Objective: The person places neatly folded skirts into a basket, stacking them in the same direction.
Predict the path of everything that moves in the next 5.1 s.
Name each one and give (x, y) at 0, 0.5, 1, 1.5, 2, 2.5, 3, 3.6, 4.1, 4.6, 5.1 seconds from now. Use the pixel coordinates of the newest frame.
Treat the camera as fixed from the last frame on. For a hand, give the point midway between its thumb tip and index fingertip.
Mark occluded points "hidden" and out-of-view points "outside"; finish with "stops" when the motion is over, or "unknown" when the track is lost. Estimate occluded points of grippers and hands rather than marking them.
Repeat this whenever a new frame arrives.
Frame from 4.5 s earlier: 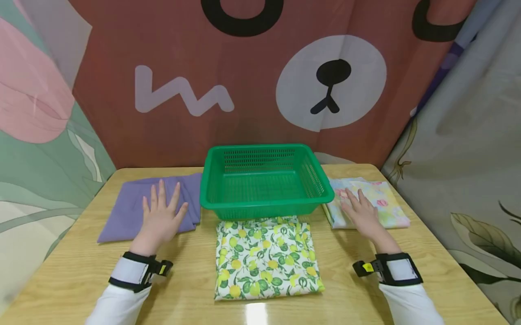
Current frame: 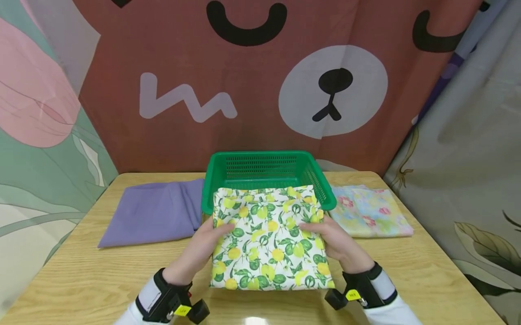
folded lemon-print skirt: (270, 239) (269, 202) (272, 175) (267, 176) (265, 182) (263, 186) (263, 191) stops
left hand: (237, 217) (238, 199) (239, 170) (239, 175) (241, 181) (238, 184) (239, 190) (241, 190) (241, 186) (227, 191) (231, 211)

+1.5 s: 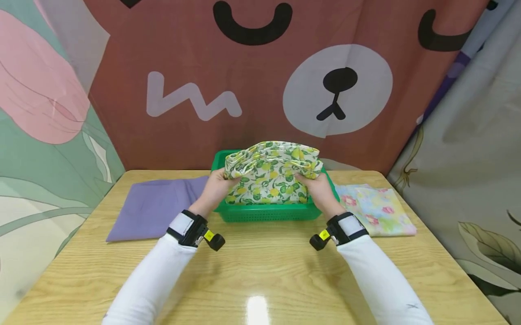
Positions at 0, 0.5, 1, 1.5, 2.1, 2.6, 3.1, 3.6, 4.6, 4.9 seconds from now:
folded lemon-print skirt: (271, 174) (269, 180) (267, 184) (267, 189) stops
left hand: (244, 173) (246, 179) (243, 181) (243, 188) (245, 187) (245, 184) (232, 188) (236, 208) (246, 244) (246, 253)
right hand: (298, 170) (295, 183) (301, 183) (294, 186) (295, 183) (296, 180) (307, 191) (313, 202) (315, 237) (312, 251)

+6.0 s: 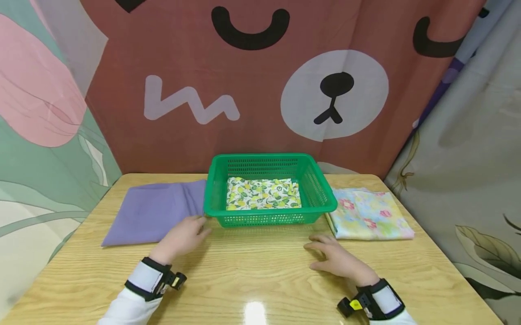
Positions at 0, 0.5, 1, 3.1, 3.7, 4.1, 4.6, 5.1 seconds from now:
folded purple skirt: (157, 212) (157, 212) (157, 210) (153, 232) (153, 243) (154, 253) (164, 263) (173, 269)
left hand: (213, 229) (184, 206) (172, 198) (168, 231) (165, 243) (167, 252) (176, 263) (192, 270)

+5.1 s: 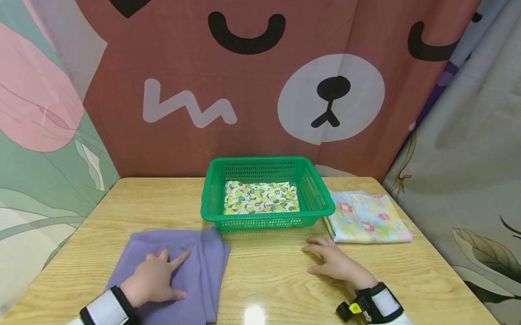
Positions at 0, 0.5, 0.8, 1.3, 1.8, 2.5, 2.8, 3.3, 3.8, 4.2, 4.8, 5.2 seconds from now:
folded purple skirt: (169, 274) (195, 278) (204, 278) (225, 277) (240, 276) (261, 276) (266, 275) stops
left hand: (189, 275) (216, 279) (226, 278) (248, 276) (263, 271) (284, 267) (290, 266) (278, 261) (230, 241) (221, 240) (237, 252) (243, 254)
right hand: (306, 263) (306, 262) (306, 262) (306, 262) (306, 262) (307, 260) (307, 257) (306, 258) (306, 257) (307, 255) (300, 253) (295, 254)

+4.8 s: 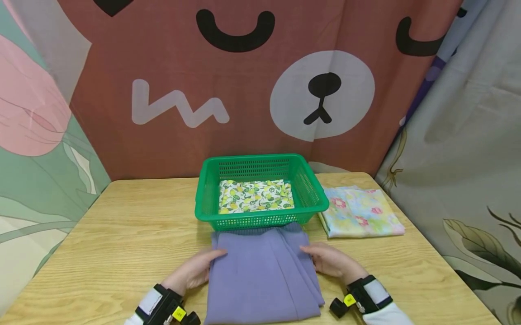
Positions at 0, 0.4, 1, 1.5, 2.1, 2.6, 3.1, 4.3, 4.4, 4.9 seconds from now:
folded purple skirt: (263, 274) (264, 274) (265, 274) (267, 267) (266, 246) (261, 193) (258, 173) (256, 181) (256, 181) (255, 185)
left hand: (233, 251) (239, 253) (241, 252) (238, 243) (236, 229) (227, 192) (225, 174) (231, 180) (230, 182) (227, 186)
right hand: (296, 250) (291, 251) (291, 251) (296, 241) (300, 225) (299, 186) (295, 169) (283, 180) (282, 181) (280, 187)

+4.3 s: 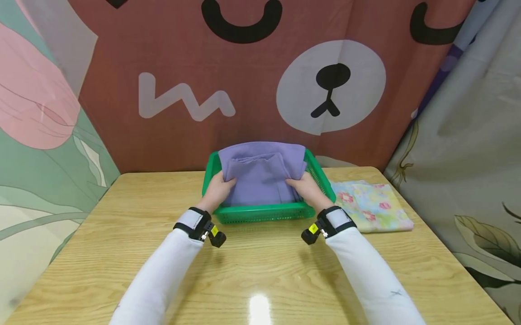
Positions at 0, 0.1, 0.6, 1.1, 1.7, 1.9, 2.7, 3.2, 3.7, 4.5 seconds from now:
folded purple skirt: (262, 175) (262, 176) (260, 180) (259, 184) stops
left hand: (237, 175) (236, 176) (233, 180) (235, 183) (237, 194) (238, 191) (230, 195) (227, 213) (230, 231) (231, 260)
right hand: (289, 174) (288, 176) (286, 182) (287, 183) (293, 185) (291, 180) (295, 194) (304, 212) (307, 234) (306, 254)

